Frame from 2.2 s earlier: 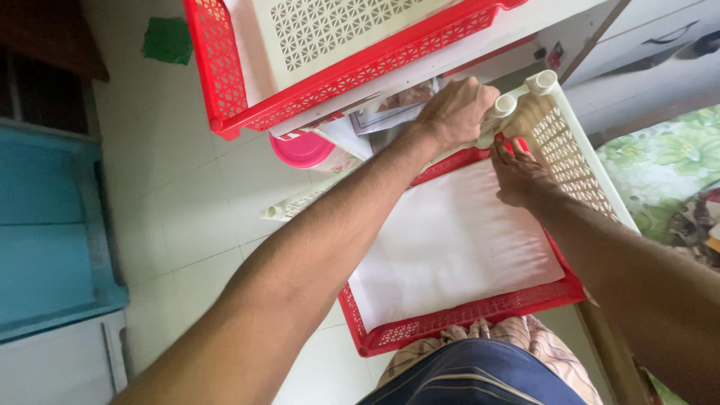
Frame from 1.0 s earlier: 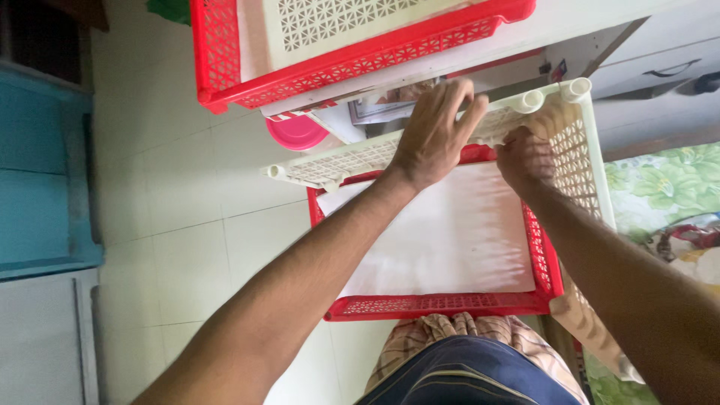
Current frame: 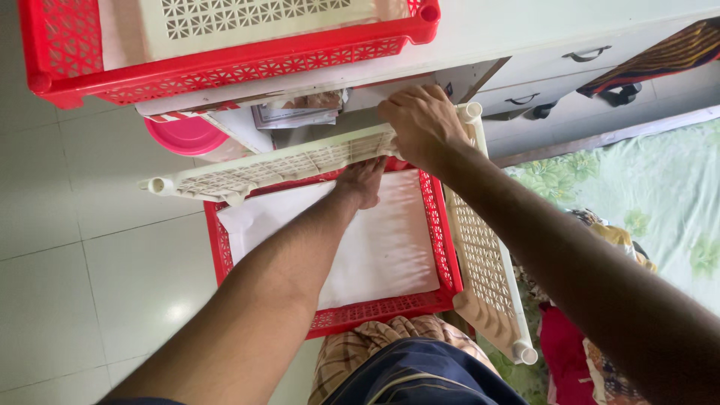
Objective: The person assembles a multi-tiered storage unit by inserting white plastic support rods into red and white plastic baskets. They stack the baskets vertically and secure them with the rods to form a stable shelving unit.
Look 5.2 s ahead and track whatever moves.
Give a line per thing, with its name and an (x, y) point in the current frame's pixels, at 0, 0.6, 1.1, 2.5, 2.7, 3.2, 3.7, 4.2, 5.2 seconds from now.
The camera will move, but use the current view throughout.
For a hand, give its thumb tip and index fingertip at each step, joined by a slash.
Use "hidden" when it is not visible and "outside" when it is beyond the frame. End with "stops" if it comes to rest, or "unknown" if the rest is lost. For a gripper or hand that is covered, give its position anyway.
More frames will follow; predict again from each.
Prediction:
red plastic basket rack with paper lining: (335, 242) (330, 242) (330, 239) (328, 244) (338, 247) (313, 251) (319, 224) (319, 231) (314, 252)
short white lattice panel: (484, 247) (484, 247) (484, 247) (484, 247) (484, 247) (472, 241) (478, 228) (490, 259) (492, 317)
long white lattice panel: (298, 161) (291, 165) (287, 154) (285, 192) stops
left hand: (378, 201)/(380, 153) (369, 215)/(382, 154) (373, 217)/(387, 153) (399, 212)/(393, 154) (404, 208)/(399, 158) (432, 303)/(430, 288) (431, 308)/(427, 287) (432, 301)/(432, 288) (405, 325)/(405, 325)
right hand: (398, 136)/(385, 114) (412, 125)/(406, 127) (415, 124)/(410, 122) (422, 190)/(420, 197) (443, 194)/(457, 190) (469, 323)/(487, 278) (472, 329)/(475, 327) (473, 304)/(463, 320) (433, 361)/(443, 356)

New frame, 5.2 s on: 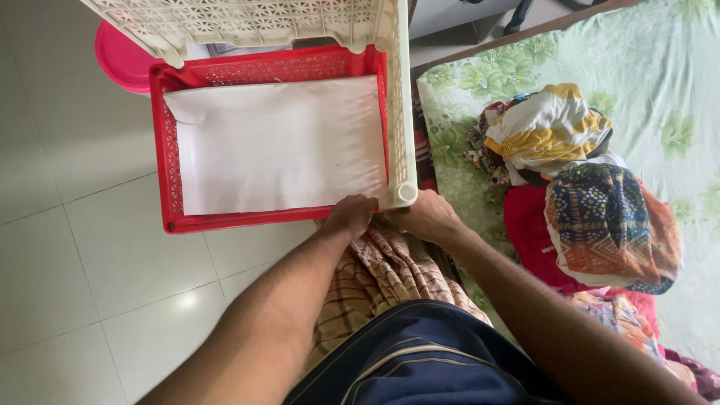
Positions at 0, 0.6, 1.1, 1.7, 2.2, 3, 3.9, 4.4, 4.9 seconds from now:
red plastic basket rack with paper lining: (276, 141) (254, 188) (241, 201) (238, 177) (226, 167) (231, 176) stops
short white lattice panel: (399, 96) (326, 279) (326, 279) (302, 202) (324, 143) (270, 171) (27, 128) outside outside
left hand: (372, 207)/(373, 211) (300, 294)/(296, 289) (279, 220)/(270, 226) (343, 186)/(357, 179) (353, 184)/(360, 178) (313, 201)/(320, 195) outside outside/(1, 9) outside
right hand: (389, 214)/(401, 215) (376, 248)/(376, 221) (383, 211)/(390, 184) (365, 173)/(358, 141) (361, 159)/(345, 136) (361, 162)/(350, 140) (308, 57)/(288, 27) outside outside

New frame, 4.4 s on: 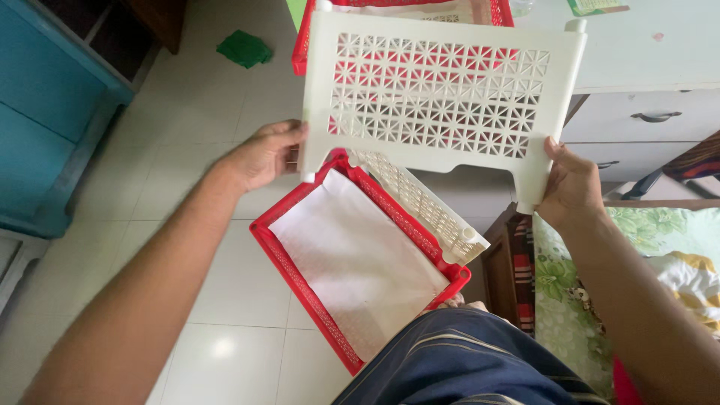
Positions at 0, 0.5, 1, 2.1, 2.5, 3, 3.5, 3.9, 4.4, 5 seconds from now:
short white lattice panel: (439, 96) outside outside (401, 0) (389, 19) (393, 29) (404, 29) (404, 29) (404, 29) hidden
long white lattice panel: (419, 205) (419, 205) (419, 205) (419, 205) (419, 205) (419, 205) (419, 205) (419, 205) (419, 205) (412, 190)
left hand: (305, 123)/(319, 131) (335, 87)/(348, 83) (446, 36)/(430, 28) (375, 22)/(371, 19) (390, 26)/(389, 25) (394, 12)/(389, 33) (407, 29)/(408, 49) (429, 70)/(425, 77) (429, 204)/(427, 211) (496, 278)/(495, 270)
right hand: (552, 141)/(531, 139) (571, 50)/(529, 63) (456, 24)/(446, 22) (507, 18)/(501, 26) (496, 50)/(486, 60) (498, 66)/(487, 79) (497, 68)/(488, 80) (498, 84)/(486, 96) (512, 206)/(505, 209) (505, 282)/(507, 266)

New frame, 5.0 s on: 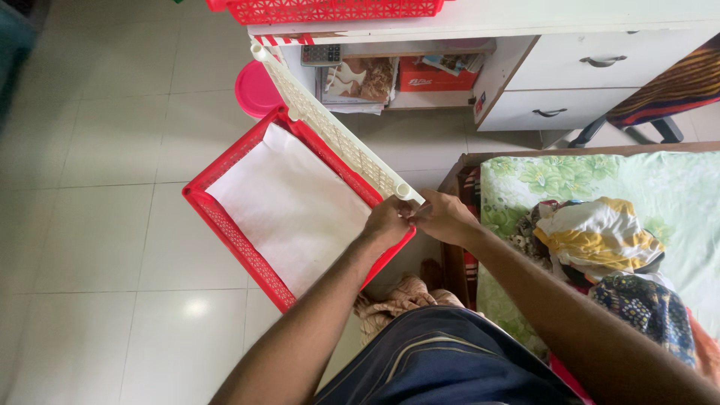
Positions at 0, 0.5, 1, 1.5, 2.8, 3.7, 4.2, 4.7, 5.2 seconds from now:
red plastic basket rack with paper lining: (295, 211) (305, 214) (291, 216) (289, 221) (281, 221) (287, 218) (286, 215) (296, 221) (291, 223)
long white lattice panel: (335, 133) (344, 130) (340, 137) (352, 148) (348, 154) (337, 155) (333, 160) (334, 207) (334, 207)
left hand: (409, 218)/(409, 211) (419, 221)/(414, 208) (412, 244)/(403, 240) (416, 237)/(404, 238) (411, 233)/(397, 240) (410, 229)/(376, 234) (349, 276)/(333, 276) (281, 343)/(280, 328) (305, 355)/(300, 323)
right hand: (412, 221)/(418, 205) (413, 204)/(423, 206) (412, 212)/(423, 215) (405, 218)/(421, 218) (421, 227)/(415, 226) (363, 182)/(356, 195) (386, 214)/(378, 210) (406, 260)/(408, 261) (354, 316)/(363, 302)

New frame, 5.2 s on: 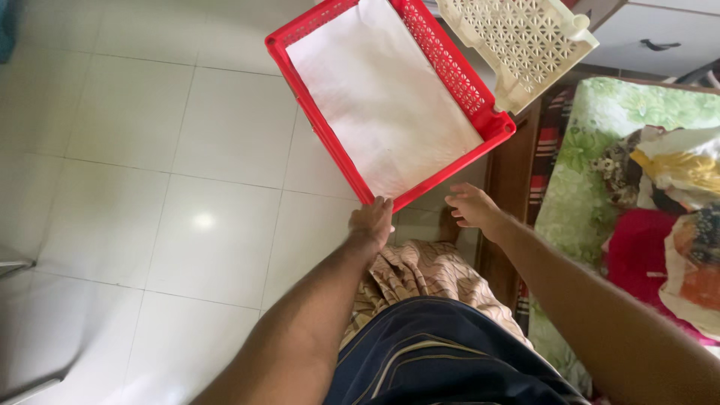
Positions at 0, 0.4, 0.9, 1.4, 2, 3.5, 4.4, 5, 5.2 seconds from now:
red plastic basket rack with paper lining: (388, 96) (364, 105) (299, 102) (257, 72) (257, 72) (267, 103) (258, 123) stops
long white lattice panel: (518, 39) (518, 39) (518, 39) (518, 39) (302, 20) (341, 14) (350, 66) (317, 101) (313, 111)
left hand: (393, 231)/(387, 202) (349, 213)/(341, 194) (240, 191)/(228, 184) (289, 87)/(280, 112) outside (346, 37)/(341, 46) (333, 88)/(344, 122) (335, 146)/(336, 151) (326, 144)/(327, 147)
right hand: (449, 198)/(452, 189) (457, 201)/(456, 201) (434, 185)/(433, 186) (402, 91)/(399, 101) outside outside outside outside outside

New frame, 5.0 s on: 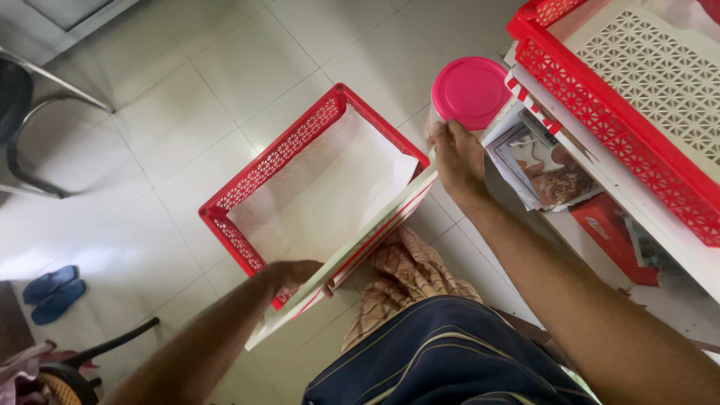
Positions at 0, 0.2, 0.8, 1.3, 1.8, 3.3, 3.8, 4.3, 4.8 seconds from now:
red plastic basket rack with paper lining: (318, 191) (318, 191) (320, 185) (310, 186) (349, 184) stops
long white lattice panel: (343, 256) (351, 238) (355, 243) (338, 261) (355, 225) (617, 151) outside outside outside
left hand: (329, 291)/(333, 286) (319, 288)/(327, 280) (281, 313)/(286, 294) (304, 341)/(292, 305) (289, 293)/(305, 296) (427, 18)/(435, 29) outside outside outside
right hand: (436, 125)/(436, 141) (351, 213)/(363, 192) (304, 303)/(295, 297) (248, 290)/(263, 280) (395, 188)/(396, 178) outside outside outside outside

